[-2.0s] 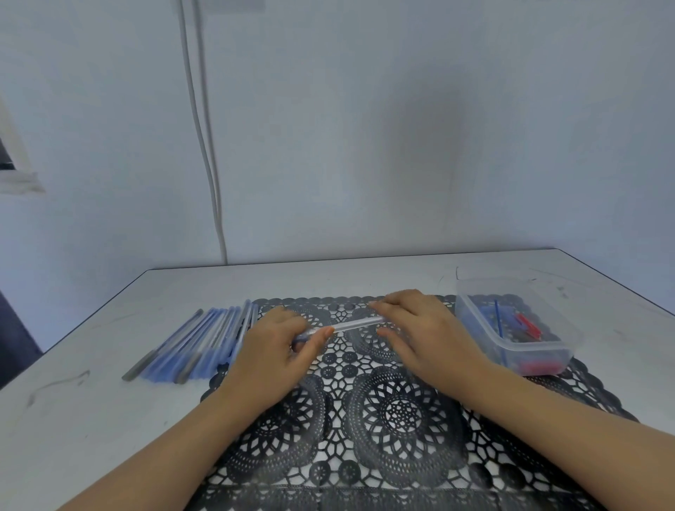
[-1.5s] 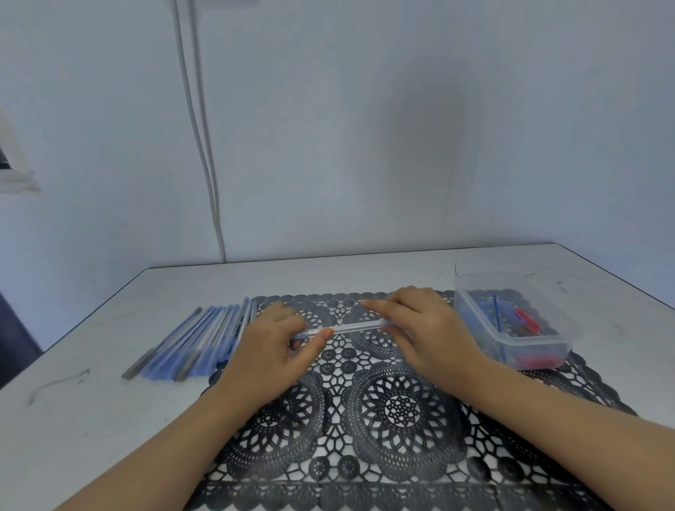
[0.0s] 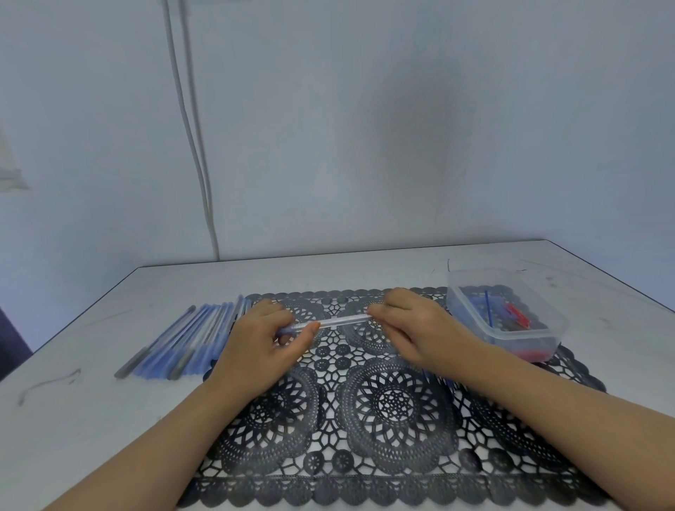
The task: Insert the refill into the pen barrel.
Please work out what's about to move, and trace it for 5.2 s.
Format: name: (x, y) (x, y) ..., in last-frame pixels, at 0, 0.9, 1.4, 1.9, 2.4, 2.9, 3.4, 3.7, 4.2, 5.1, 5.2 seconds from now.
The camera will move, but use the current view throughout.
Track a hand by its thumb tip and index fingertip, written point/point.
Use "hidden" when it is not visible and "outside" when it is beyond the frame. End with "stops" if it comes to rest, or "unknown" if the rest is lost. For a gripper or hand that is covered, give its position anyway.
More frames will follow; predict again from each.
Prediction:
clear pen barrel: (325, 323) (314, 313) (314, 312) (315, 312) (318, 319) stops
white pen refill: hidden (353, 301) (353, 301) (354, 301) (355, 307) (356, 313) (357, 320) (371, 315) (417, 343) (422, 363) (428, 366)
right hand: (378, 312)/(369, 311) (368, 316)/(366, 304) (353, 364)/(355, 362) (353, 369)/(343, 361) (372, 319)/(355, 304) (372, 322)/(356, 293) (379, 312)/(369, 306) (403, 295)/(383, 294) (402, 300)/(391, 306) (403, 323)/(395, 333) (404, 324)/(395, 333)

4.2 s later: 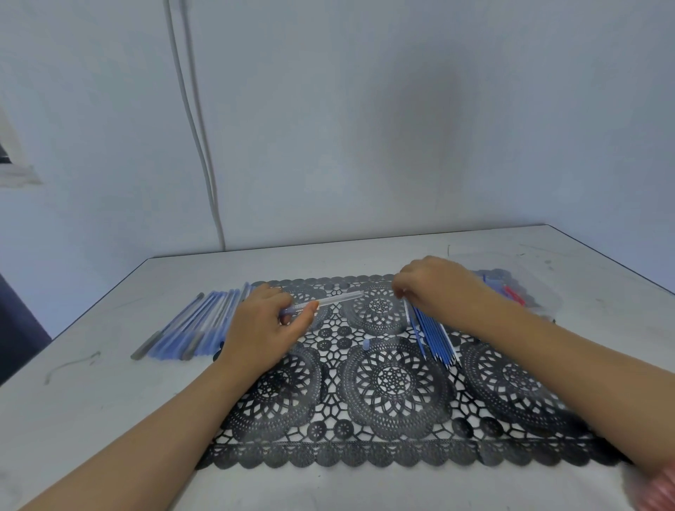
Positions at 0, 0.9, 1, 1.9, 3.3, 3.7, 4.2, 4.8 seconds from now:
white pen refill: (409, 317) (415, 337) (421, 340) (431, 338) stops
blue pen refill: (485, 291) (485, 291) (485, 291) (488, 291) (433, 240) (372, 299) (392, 290) (413, 281)
right hand: (400, 283)/(390, 289) (402, 305)/(395, 315) (403, 307)/(395, 315) (468, 253)/(459, 255) (440, 242)/(416, 233) (374, 303)/(377, 297) (398, 292)/(346, 279) (411, 302)/(368, 275)

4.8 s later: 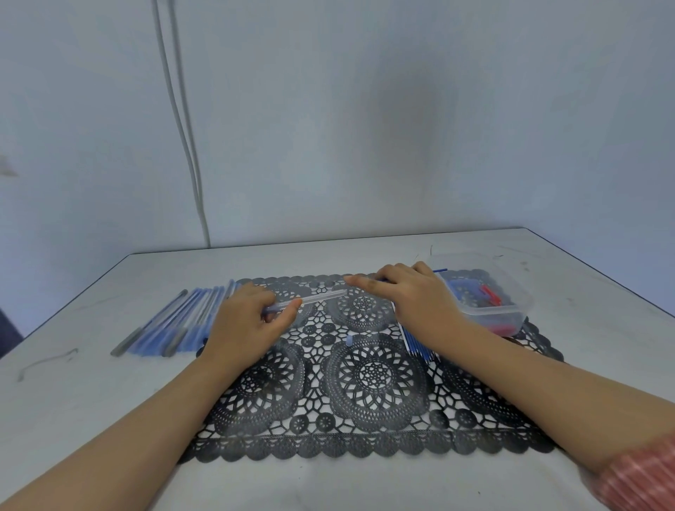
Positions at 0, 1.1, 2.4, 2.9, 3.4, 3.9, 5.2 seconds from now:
blue pen refill: (395, 279) (387, 286) (361, 287) (329, 298) (329, 303) (328, 303) hidden
small blue pen end cap: (349, 340) (349, 340) (349, 340) (349, 340) (349, 340) (349, 340) (356, 293)
right hand: (394, 300)/(352, 273) (393, 299)/(358, 281) (368, 286)/(378, 280) (386, 304)/(356, 283) (381, 300)/(347, 282) (367, 294)/(347, 282) (360, 299)/(352, 287)

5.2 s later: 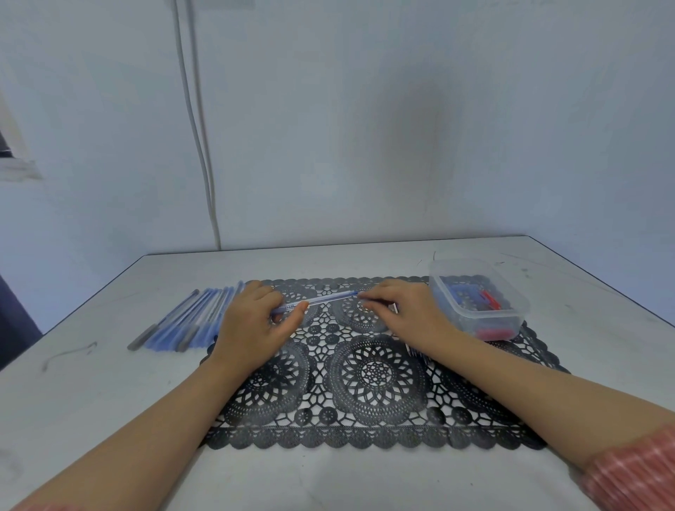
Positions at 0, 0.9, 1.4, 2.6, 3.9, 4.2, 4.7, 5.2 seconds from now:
clear pen barrel: (311, 301) (315, 303) (316, 304) (320, 306) (320, 303) (319, 305) (324, 306) (236, 246)
small blue pen end cap: (360, 295) (361, 294) (360, 297) (365, 298) (369, 295) (367, 295) (316, 255) (268, 218)
left hand: (302, 301)/(276, 320) (304, 303)/(278, 321) (305, 304)/(280, 320) (310, 300)/(284, 321) (310, 300)/(285, 319) (309, 301)/(283, 320) (313, 302)/(289, 312) (220, 254)/(222, 262)
right hand: (364, 301)/(356, 290) (365, 294)/(357, 281) (365, 297)/(356, 282) (364, 294)/(357, 304) (364, 292)/(357, 291) (364, 295)/(357, 291) (362, 287)/(379, 314) (311, 376)/(305, 319)

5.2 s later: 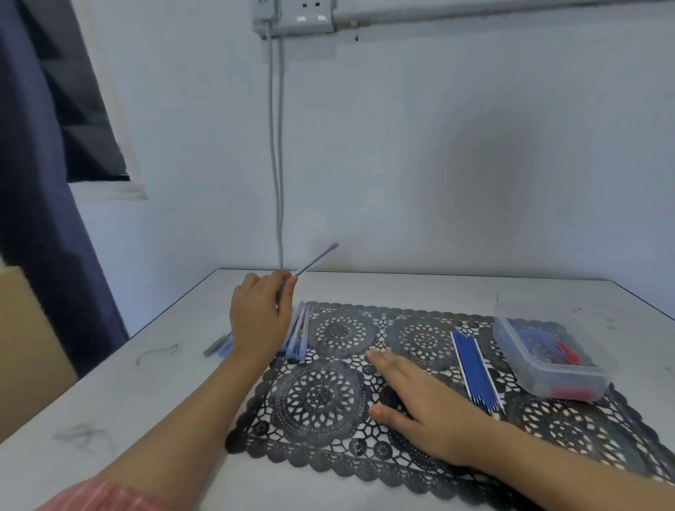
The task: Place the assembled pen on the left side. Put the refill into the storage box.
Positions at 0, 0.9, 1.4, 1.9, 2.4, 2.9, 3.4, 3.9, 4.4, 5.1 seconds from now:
clear pen barrel: (303, 270) (234, 323) hidden hidden hidden hidden hidden hidden hidden hidden
white pen refill: (461, 365) (461, 365) (461, 365) (461, 365) (461, 365) (461, 365) (461, 375) (441, 370) hidden hidden
thin bunch of blue refills: (468, 368) (468, 368) (468, 368) (468, 368) (468, 368) (464, 359) (466, 365) (451, 362) (441, 333) (436, 328)
thick bunch of blue refills: (480, 371) (480, 371) (480, 371) (480, 371) (492, 392) (480, 349) (481, 352) (481, 342) (462, 358) (467, 355)
left hand: (289, 277)/(288, 283) (220, 328)/(226, 338) (223, 326)/(227, 335) (264, 277)/(268, 276) (424, 339)/(412, 339) (472, 363)/(449, 350) (473, 358)/(448, 342) (459, 355)/(443, 341) (421, 338)/(422, 329) (421, 331)/(422, 327)
right hand: (368, 407)/(363, 348) (366, 419)/(352, 359) (365, 416)/(352, 359) (441, 317)/(420, 317) (483, 361)/(484, 371) (476, 363)/(475, 357) (479, 362)/(479, 355) (483, 366)/(477, 364) (482, 375)/(477, 362) (483, 381)/(488, 345)

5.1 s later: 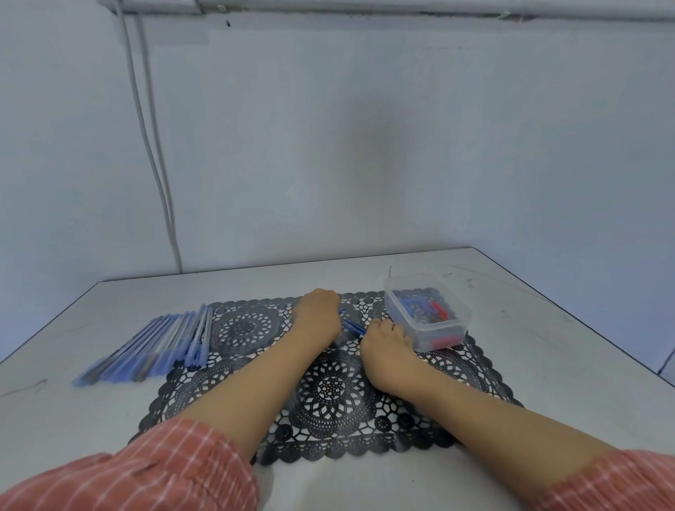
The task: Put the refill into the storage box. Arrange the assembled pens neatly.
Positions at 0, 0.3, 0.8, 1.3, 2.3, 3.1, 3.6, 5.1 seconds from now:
thin bunch of blue refills: (334, 310) (332, 308) (330, 306) (341, 265) (408, 280) (410, 298) (406, 297) (398, 297)
thick bunch of blue refills: (356, 330) (358, 324) (358, 288) (417, 255) (431, 281) (415, 294) (409, 294) (404, 297)
left hand: (323, 315)/(324, 310) (320, 325)/(321, 325) (322, 329)/(315, 311) (339, 255)/(351, 253) (401, 266)/(397, 269) (404, 293)/(392, 270) (391, 288)/(388, 268) (139, 322)/(141, 327)
right hand: (376, 349)/(380, 317) (373, 355)/(378, 324) (361, 310)/(355, 297) (412, 261)/(403, 253) (423, 301)/(423, 293) (420, 301)/(417, 288) (411, 306)/(408, 303) (214, 330)/(207, 328)

